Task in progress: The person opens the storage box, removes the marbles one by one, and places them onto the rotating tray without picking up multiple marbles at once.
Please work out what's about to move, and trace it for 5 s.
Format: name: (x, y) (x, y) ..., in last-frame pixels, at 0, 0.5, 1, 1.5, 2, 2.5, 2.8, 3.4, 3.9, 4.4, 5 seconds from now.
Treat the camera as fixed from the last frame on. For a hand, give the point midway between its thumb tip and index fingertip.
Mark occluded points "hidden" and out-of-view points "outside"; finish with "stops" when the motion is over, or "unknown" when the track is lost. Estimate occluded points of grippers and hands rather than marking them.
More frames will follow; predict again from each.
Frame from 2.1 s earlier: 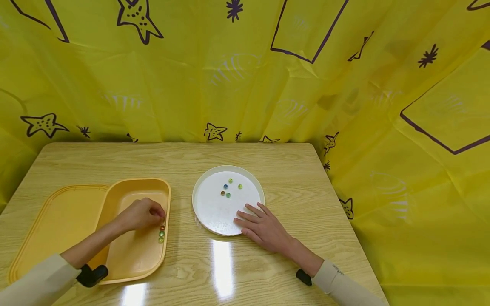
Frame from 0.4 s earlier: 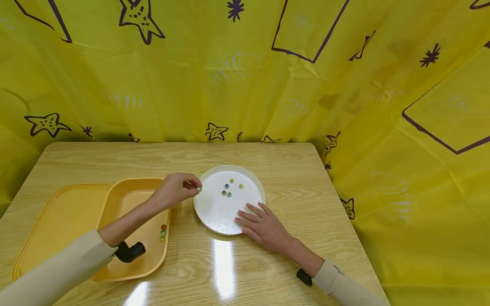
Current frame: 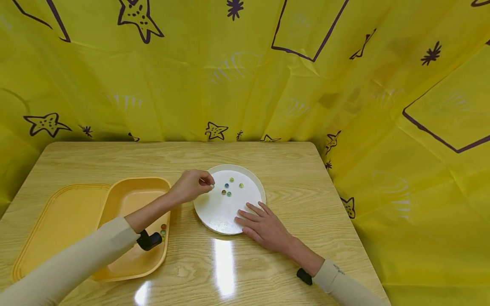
pale green glass marble: (212, 186) (221, 184) stops
left hand: (215, 188) (224, 185) (227, 188) (228, 187) (227, 187) (227, 187) (227, 187) (223, 183) (210, 181) (186, 184) (164, 201)

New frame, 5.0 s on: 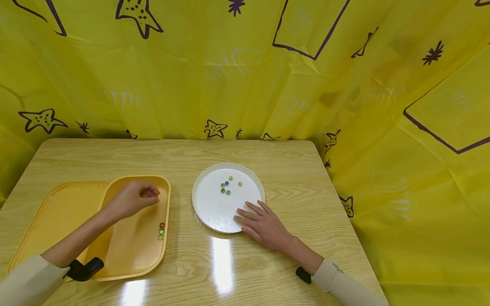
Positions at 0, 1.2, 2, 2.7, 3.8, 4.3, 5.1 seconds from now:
red glass marble: (162, 225) (163, 224) (163, 223) (167, 197) (217, 181) (223, 178) (224, 179)
left hand: (163, 200) (166, 225) (164, 221) (172, 200) (219, 183) (225, 179) (226, 180)

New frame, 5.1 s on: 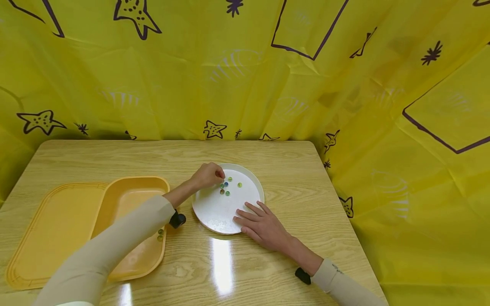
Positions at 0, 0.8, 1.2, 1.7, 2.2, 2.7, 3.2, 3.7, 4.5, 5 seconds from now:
left hand: (226, 181) (226, 182) (226, 181) (224, 177) (203, 182) (176, 198) (166, 210) (164, 224) (162, 233) (162, 233)

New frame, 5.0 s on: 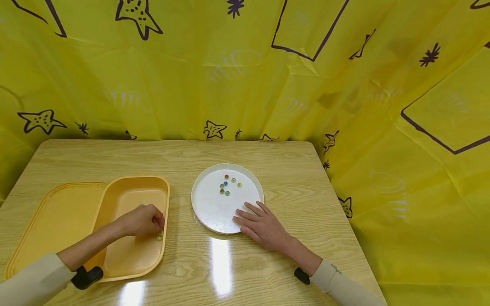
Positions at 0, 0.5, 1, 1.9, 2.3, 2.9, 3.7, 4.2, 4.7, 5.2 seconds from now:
green glass marble: (162, 230) (160, 211) (172, 197) (214, 187) (220, 184) (223, 181) stops
left hand: (162, 232) (164, 215) (176, 198) (217, 188) (222, 186) (225, 181) (227, 182) (226, 181) (219, 176) (190, 185)

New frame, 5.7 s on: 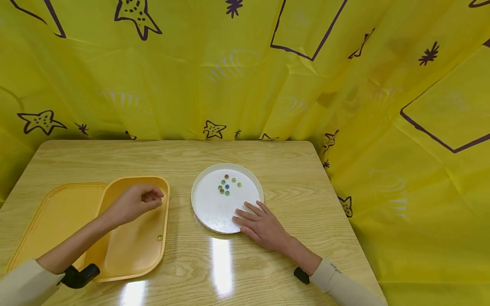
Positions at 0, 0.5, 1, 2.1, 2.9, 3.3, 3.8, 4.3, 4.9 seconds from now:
yellow-green glass marble: (159, 238) (159, 238) (160, 237) (160, 234) (170, 206) (187, 198) (207, 190) (216, 191) (220, 194)
left hand: (166, 202) (165, 226) (163, 241) (162, 237) (175, 207) (190, 199) (210, 191) (217, 192) (221, 196)

